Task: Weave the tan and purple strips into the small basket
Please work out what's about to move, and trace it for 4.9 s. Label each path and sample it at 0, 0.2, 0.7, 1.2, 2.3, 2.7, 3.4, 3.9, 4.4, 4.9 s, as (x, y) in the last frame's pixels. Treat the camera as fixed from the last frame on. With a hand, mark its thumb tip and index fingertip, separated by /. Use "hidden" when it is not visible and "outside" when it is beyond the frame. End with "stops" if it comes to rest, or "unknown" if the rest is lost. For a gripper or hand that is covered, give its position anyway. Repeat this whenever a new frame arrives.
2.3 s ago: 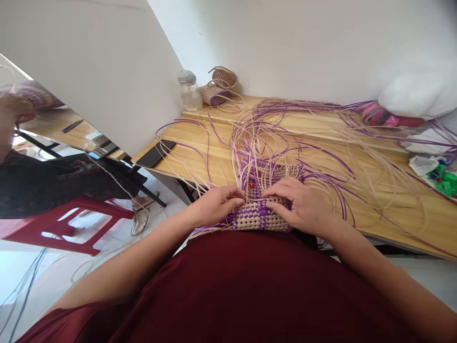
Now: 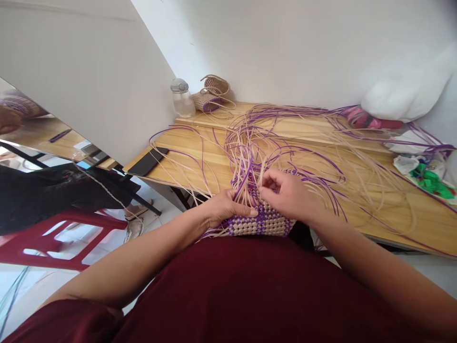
tan strip: (261, 176) (286, 148) (293, 149) hidden hidden hidden hidden hidden hidden hidden
purple strip: hidden hidden hidden hidden (276, 225) (269, 217) (268, 234) (265, 231) (266, 225) (271, 229)
left hand: (259, 216)/(257, 206) (257, 214)/(255, 204) (260, 213)/(257, 207) (260, 211)/(254, 208) (267, 212)/(261, 213) (270, 213)/(263, 211) (269, 212)/(258, 214) (265, 213)/(258, 207) (266, 207)/(255, 205) (269, 209)/(256, 209)
right hand: (262, 186)/(263, 187) (298, 122)/(297, 125) (303, 142)/(311, 147) (258, 196)/(252, 196) (266, 211)/(256, 195) (267, 218)/(255, 197) (266, 199)/(272, 206) (264, 196)/(268, 199) (263, 204)/(273, 215) (270, 208)/(279, 216)

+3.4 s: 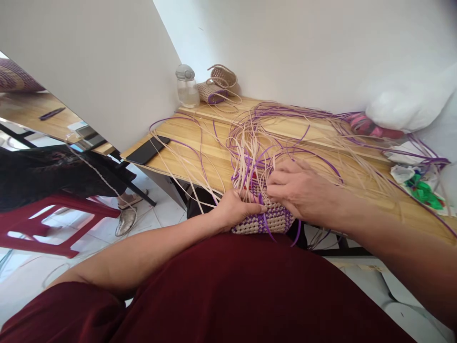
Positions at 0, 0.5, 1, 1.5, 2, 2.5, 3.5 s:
purple strip: (270, 232) (266, 229) (268, 222) (273, 227) (268, 226) hidden hidden
left hand: (273, 210)/(260, 211) (268, 211)/(260, 204) (269, 204)/(257, 202) (272, 207)/(259, 206) (269, 205)/(261, 206) stops
right hand: (270, 197)/(275, 204) (267, 194)/(271, 197) (267, 202)/(276, 213) (273, 206)/(281, 215) (274, 223)/(281, 213) (273, 197)/(271, 201) (273, 211)/(273, 214)

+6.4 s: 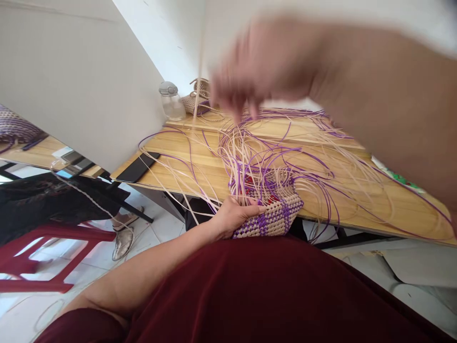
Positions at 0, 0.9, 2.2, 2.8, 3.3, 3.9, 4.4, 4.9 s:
left hand: (268, 208)/(259, 211) (263, 208)/(259, 199) (260, 208)/(256, 213) (259, 207)/(254, 210) (263, 210)/(260, 212) (265, 209)/(259, 214) (258, 223)/(253, 215) (259, 217)/(251, 208)

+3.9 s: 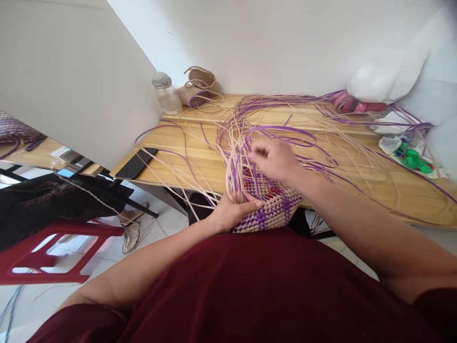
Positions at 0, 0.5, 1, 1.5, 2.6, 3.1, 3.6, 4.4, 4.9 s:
tan and purple woven basket: (266, 202) (259, 200) (257, 202) (257, 201) (255, 200) (258, 193) (255, 202) (256, 203) (254, 196)
purple strip: hidden hidden hidden hidden hidden (262, 210) (270, 229) (277, 227) (271, 226)
left hand: (264, 202)/(259, 207) (257, 216)/(252, 209) (257, 210)/(250, 202) (258, 208)/(250, 202) (257, 207)/(252, 205) (258, 205)/(253, 202) (259, 204)/(253, 200) (257, 207)/(249, 206) (253, 202)/(246, 195)
right hand: (249, 167)/(255, 173) (254, 172)/(261, 176) (252, 187)/(257, 196) (256, 186)/(245, 189) (257, 183)/(253, 186) (259, 203)/(245, 192) (252, 194)/(239, 198) (247, 185)/(246, 191) (263, 196)/(262, 203)

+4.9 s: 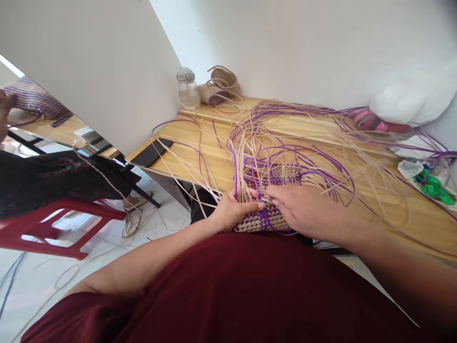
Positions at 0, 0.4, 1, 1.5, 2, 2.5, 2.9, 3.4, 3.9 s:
purple strip: (282, 232) (279, 234) (282, 234) (277, 216) hidden hidden hidden hidden hidden
left hand: (266, 206)/(258, 197) (264, 202)/(257, 204) (266, 202)/(257, 204) (266, 200)/(256, 201) (265, 203)/(257, 204) (267, 204)/(256, 203) (267, 204)/(257, 203) (268, 208)/(259, 206) (271, 210)/(260, 208)
right hand: (277, 201)/(274, 208) (271, 204)/(278, 212) (274, 207)/(282, 215) (274, 216)/(276, 219) (268, 191)/(267, 195) (267, 185)/(268, 186) (283, 216)/(281, 222) (268, 197)/(265, 195) (271, 197)/(260, 198)

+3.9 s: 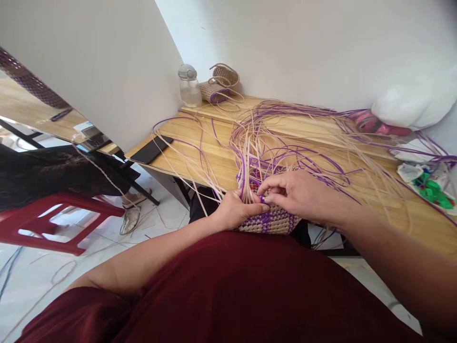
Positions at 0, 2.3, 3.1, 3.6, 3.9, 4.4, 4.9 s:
tan strip: hidden (242, 183) (248, 180) (247, 169) (243, 178) (261, 188) (253, 203)
right hand: (271, 197)/(260, 198) (246, 189)/(242, 201) (254, 196)/(255, 203) (256, 187)/(256, 188) (255, 200)/(250, 203) (246, 196)/(250, 202) (269, 213)/(266, 213)

